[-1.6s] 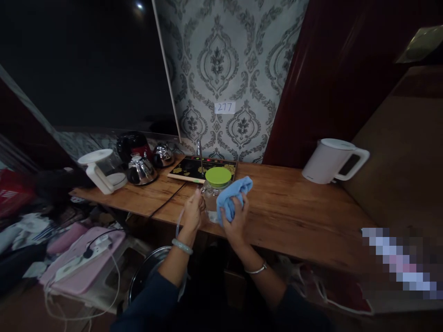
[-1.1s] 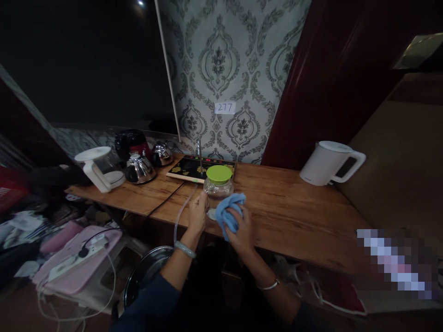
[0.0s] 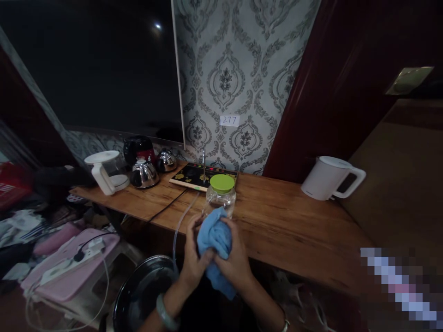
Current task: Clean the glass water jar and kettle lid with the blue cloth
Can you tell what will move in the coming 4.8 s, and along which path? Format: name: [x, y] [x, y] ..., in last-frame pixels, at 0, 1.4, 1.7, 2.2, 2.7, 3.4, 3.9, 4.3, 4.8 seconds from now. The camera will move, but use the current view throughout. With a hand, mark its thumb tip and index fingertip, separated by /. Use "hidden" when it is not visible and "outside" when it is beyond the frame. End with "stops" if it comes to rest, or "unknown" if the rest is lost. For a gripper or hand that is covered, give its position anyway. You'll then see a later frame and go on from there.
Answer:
blue cloth: [215, 242] [197, 243] [229, 237] [233, 223] [259, 222] [220, 252] [195, 264] [204, 222] [202, 232]
left hand: [211, 244]/[200, 218] [193, 225]/[194, 215] [205, 216]/[206, 208] [211, 205]/[211, 209] [211, 205]/[210, 210] [209, 207]/[206, 203] [192, 245]/[188, 236] [201, 203]/[198, 199] [199, 212]/[196, 209]
right hand: [212, 249]/[220, 220] [199, 251]/[206, 214] [228, 237]/[225, 211] [226, 220]/[216, 195] [253, 212]/[252, 191] [216, 251]/[224, 225] [194, 280]/[194, 236] [227, 215]/[236, 199] [239, 207]/[236, 202]

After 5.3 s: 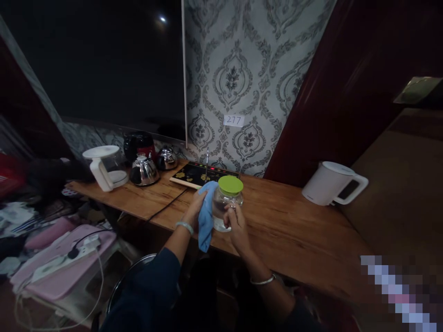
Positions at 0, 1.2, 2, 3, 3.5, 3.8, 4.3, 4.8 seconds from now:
blue cloth: hidden [218, 217] [227, 211] [215, 208] [214, 239] [169, 198] [149, 189] [149, 189]
glass water jar with green lid: [227, 203] hidden [240, 203] [237, 207] [237, 210] [236, 212] [235, 209] [236, 206]

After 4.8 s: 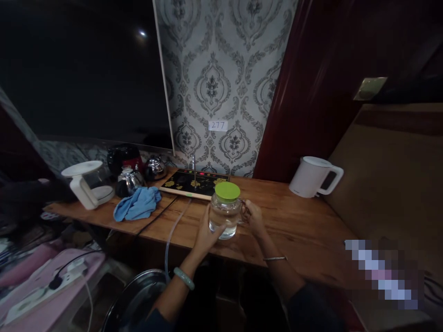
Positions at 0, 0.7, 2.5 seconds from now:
glass water jar with green lid: [225, 210] [225, 210] [271, 192]
left hand: [223, 226]/[209, 204] [225, 228]/[214, 209] [238, 219]/[238, 210]
right hand: [246, 200]/[243, 213] [247, 200]/[248, 212] [258, 217]/[258, 203]

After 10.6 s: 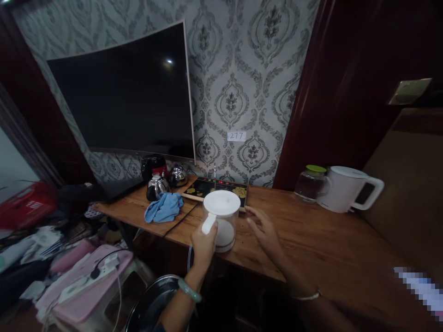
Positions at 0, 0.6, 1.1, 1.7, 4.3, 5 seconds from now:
glass kettle with white handle: [221, 224] [224, 220] [225, 222] [222, 223] [224, 216] [225, 216]
round white kettle lid with steel underside: [221, 202] [224, 200] [253, 185] [185, 247] [136, 208] [136, 208]
left hand: [217, 222]/[215, 221] [223, 221]/[222, 220] [219, 222]/[215, 222] [169, 245]/[173, 252] [143, 213]/[139, 210] [221, 225]/[211, 202]
right hand: [247, 218]/[243, 208] [224, 199]/[227, 196] [250, 181]/[245, 184] [190, 236]/[182, 239] [237, 214]/[242, 223] [238, 221]/[236, 215]

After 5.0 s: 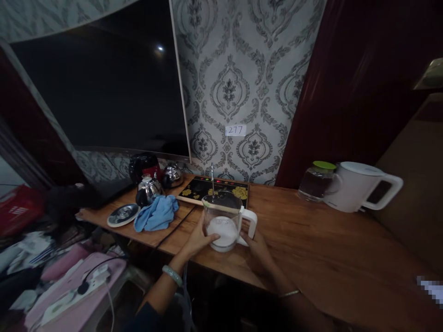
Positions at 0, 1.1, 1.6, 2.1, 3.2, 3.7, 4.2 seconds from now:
left hand: [220, 236]/[208, 208] [199, 184]/[205, 182] [205, 182]/[207, 186] [203, 180]/[207, 179] [111, 228]/[112, 230] [111, 222]/[111, 224] [125, 221]/[116, 222]
right hand: [240, 231]/[237, 223] [244, 236]/[240, 231] unknown

